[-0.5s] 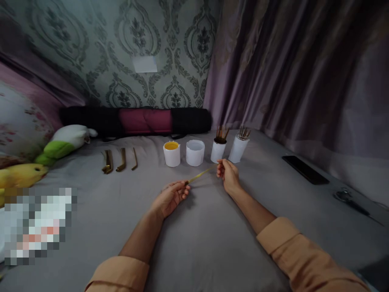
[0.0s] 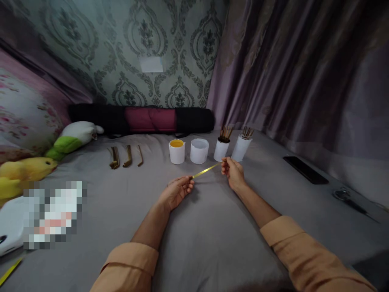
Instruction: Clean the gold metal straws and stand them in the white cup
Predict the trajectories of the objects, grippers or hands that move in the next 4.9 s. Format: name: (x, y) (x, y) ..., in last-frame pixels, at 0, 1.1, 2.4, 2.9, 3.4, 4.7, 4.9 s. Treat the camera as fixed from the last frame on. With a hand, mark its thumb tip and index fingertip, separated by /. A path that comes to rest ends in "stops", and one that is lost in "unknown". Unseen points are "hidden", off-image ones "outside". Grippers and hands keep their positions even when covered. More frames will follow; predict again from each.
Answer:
gold metal straw: (206, 170) (233, 164) (284, 127) (270, 126) (259, 127) (250, 134) (250, 134)
right hand: (227, 157)/(223, 160) (256, 152)/(252, 155) (324, 119)/(315, 119) (303, 109)/(291, 112) (275, 108)/(268, 113) (253, 130)/(251, 134) (254, 130)/(252, 134)

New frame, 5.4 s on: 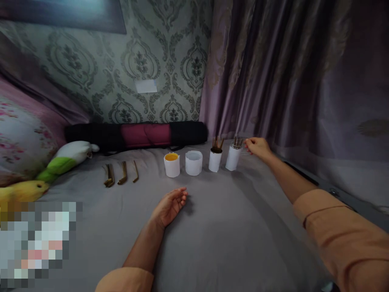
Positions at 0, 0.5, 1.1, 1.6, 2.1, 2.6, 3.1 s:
left hand: (182, 191)/(185, 189) (182, 192)/(185, 189) (182, 191)/(185, 189) (182, 191)/(184, 190) (180, 189)/(180, 188) (165, 182)/(165, 182) (157, 179)/(157, 181)
right hand: (246, 141)/(243, 143) (247, 143)/(244, 148) (233, 154)/(231, 158) (207, 169)/(206, 173) (200, 175)/(199, 180) stops

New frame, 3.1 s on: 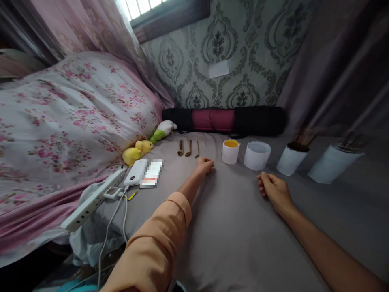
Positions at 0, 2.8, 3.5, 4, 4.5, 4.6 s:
left hand: (214, 161)/(214, 163) (198, 155)/(198, 155) (198, 154)/(199, 153) (202, 149)/(201, 150) (206, 151)/(207, 151) (208, 153)/(208, 152)

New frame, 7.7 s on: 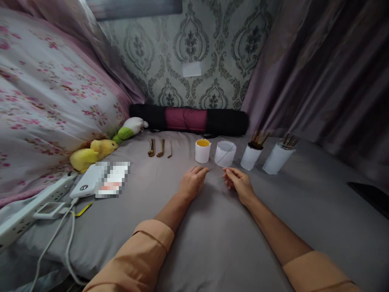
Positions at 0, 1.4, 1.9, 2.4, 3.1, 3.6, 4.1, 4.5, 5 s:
gold metal straw: (224, 157) (230, 169) (230, 170) (232, 170) (233, 169) (233, 169) (233, 170) (232, 170) (228, 173)
left hand: (206, 174)/(210, 170) (208, 177)/(212, 175) (206, 173)/(209, 173) (205, 169)/(207, 172) (211, 175)/(214, 178) stops
right hand: (228, 170)/(223, 170) (228, 170)/(224, 170) (229, 169)/(226, 169) (231, 169)/(228, 169) (231, 169)/(228, 170) (230, 170)/(227, 170) (230, 170)/(226, 171) (231, 169)/(228, 170) (239, 166)/(236, 168)

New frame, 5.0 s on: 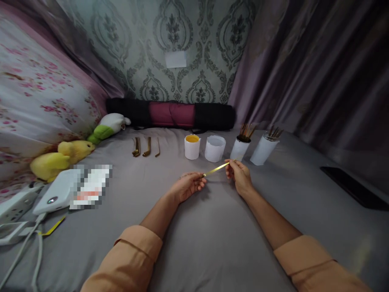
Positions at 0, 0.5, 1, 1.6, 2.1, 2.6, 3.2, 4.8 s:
gold metal straw: (219, 168) (219, 168) (219, 169) (217, 169) (220, 169) (230, 167) (272, 151) (320, 119)
right hand: (230, 161)/(226, 162) (239, 158)/(234, 159) (243, 157)/(239, 159) (242, 158)/(239, 160) (244, 158)/(240, 161) (258, 156)/(253, 159) (315, 140)/(308, 142) outside/(366, 104)

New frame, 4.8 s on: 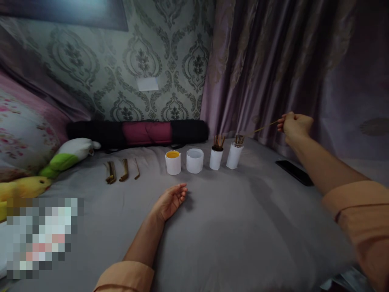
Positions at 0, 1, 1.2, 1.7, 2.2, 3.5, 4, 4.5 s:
gold metal straw: (263, 128) (249, 135) (246, 136) (241, 139) (239, 141) hidden hidden hidden

